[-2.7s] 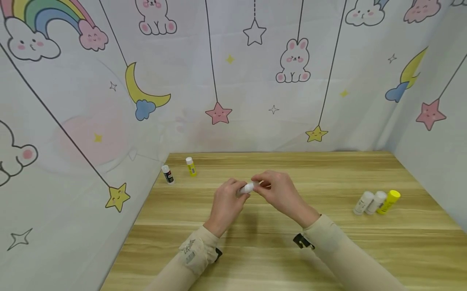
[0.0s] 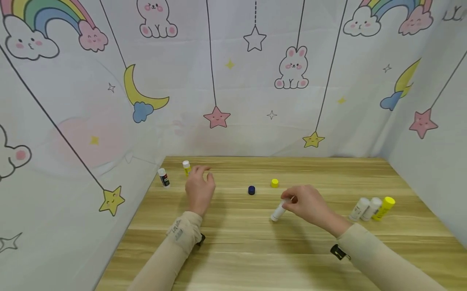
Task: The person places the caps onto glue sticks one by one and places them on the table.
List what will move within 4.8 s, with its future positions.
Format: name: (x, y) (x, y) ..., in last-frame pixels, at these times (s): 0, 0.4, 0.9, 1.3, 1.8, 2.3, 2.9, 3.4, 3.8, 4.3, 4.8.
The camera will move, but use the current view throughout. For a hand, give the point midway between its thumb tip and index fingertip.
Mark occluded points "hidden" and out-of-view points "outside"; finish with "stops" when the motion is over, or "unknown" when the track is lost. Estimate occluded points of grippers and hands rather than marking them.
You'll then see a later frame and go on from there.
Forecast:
white glue stick: (279, 212) (287, 213) (300, 214) (309, 216) (322, 218) (333, 216) (340, 214) (346, 213) stops
translucent white cap: (287, 202) (294, 204) (306, 205) (315, 206) (324, 207) (334, 205) (342, 203) hidden hidden hidden hidden
left hand: (208, 170) (207, 170) (199, 168) (195, 167) (186, 162) (184, 164) (185, 169) (185, 170) (187, 170) (188, 170) (191, 166)
right hand: (277, 201) (284, 202) (295, 203) (303, 204) (313, 205) (322, 203) (331, 201) (336, 200) (337, 201) (338, 197) (333, 191)

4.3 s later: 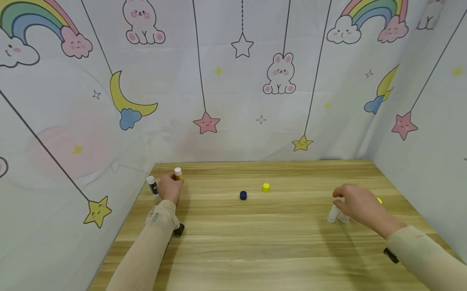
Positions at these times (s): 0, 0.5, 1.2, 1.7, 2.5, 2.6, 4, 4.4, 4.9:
yellow glue stick: (179, 175) (181, 170) (182, 167) (187, 166) (191, 167) (194, 168) (192, 173) (196, 174) (202, 174)
yellow cap: (266, 188) (266, 188) (266, 188) (266, 188) (266, 188) (266, 188) (269, 188) (271, 183) (272, 179)
left hand: (179, 177) (181, 172) (182, 168) (187, 167) (192, 168) (194, 169) (194, 173) (198, 174) (203, 174)
right hand: (328, 199) (323, 193) (305, 181) (290, 178) (266, 184) (263, 185) (263, 186) (265, 182) (266, 179)

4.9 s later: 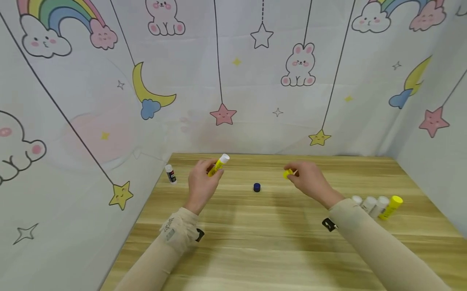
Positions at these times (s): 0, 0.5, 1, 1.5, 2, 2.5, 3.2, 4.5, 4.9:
yellow glue stick: (218, 165) (226, 166) (230, 168) (235, 170) (239, 172) (244, 176) (247, 179) (249, 183) (249, 184)
yellow cap: (287, 173) (283, 171) (280, 174) (276, 175) (272, 176) (268, 175) (265, 176) (262, 178) (262, 179)
left hand: (218, 165) (225, 166) (229, 167) (234, 170) (238, 172) (243, 176) (246, 180) (249, 183) (249, 184)
right hand: (281, 173) (277, 171) (274, 173) (271, 175) (267, 175) (263, 174) (261, 175) (258, 177) (258, 177)

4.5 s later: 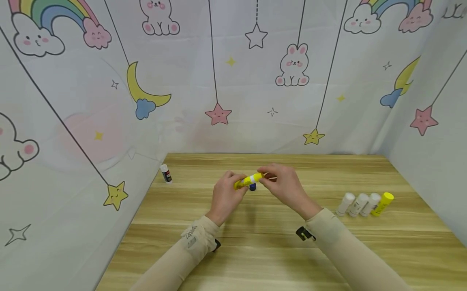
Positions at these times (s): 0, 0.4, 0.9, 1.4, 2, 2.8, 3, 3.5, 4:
yellow glue stick: (244, 182) (244, 183) (245, 184) (247, 185) (247, 187) (250, 191) (254, 192) (263, 198) (272, 204)
yellow cap: (258, 177) (257, 178) (256, 179) (256, 180) (256, 182) (260, 185) (264, 186) (272, 191) (280, 196)
left hand: (244, 182) (244, 182) (245, 184) (246, 185) (245, 187) (234, 180) (230, 178) (222, 172) (213, 168)
right hand: (254, 176) (253, 176) (252, 178) (252, 179) (251, 181) (253, 184) (256, 186) (264, 191) (271, 196)

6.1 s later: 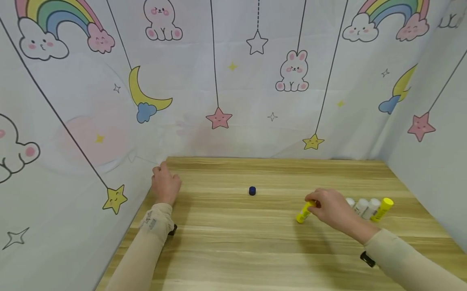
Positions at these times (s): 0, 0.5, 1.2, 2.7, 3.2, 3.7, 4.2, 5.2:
yellow glue stick: (304, 213) (313, 212) (322, 212) (326, 215) stops
yellow cap: (309, 204) (319, 204) (329, 204) (332, 202) stops
dark blue glue stick: hidden hidden (167, 171) (166, 176) (168, 174) (170, 173) (177, 170) (192, 170)
left hand: (168, 167) (166, 169) (166, 171) (166, 175) (167, 172) (170, 172) (177, 169) (192, 168)
right hand: (301, 204) (310, 203) (319, 203) (321, 197) (311, 192) (294, 188) (279, 184) (253, 186)

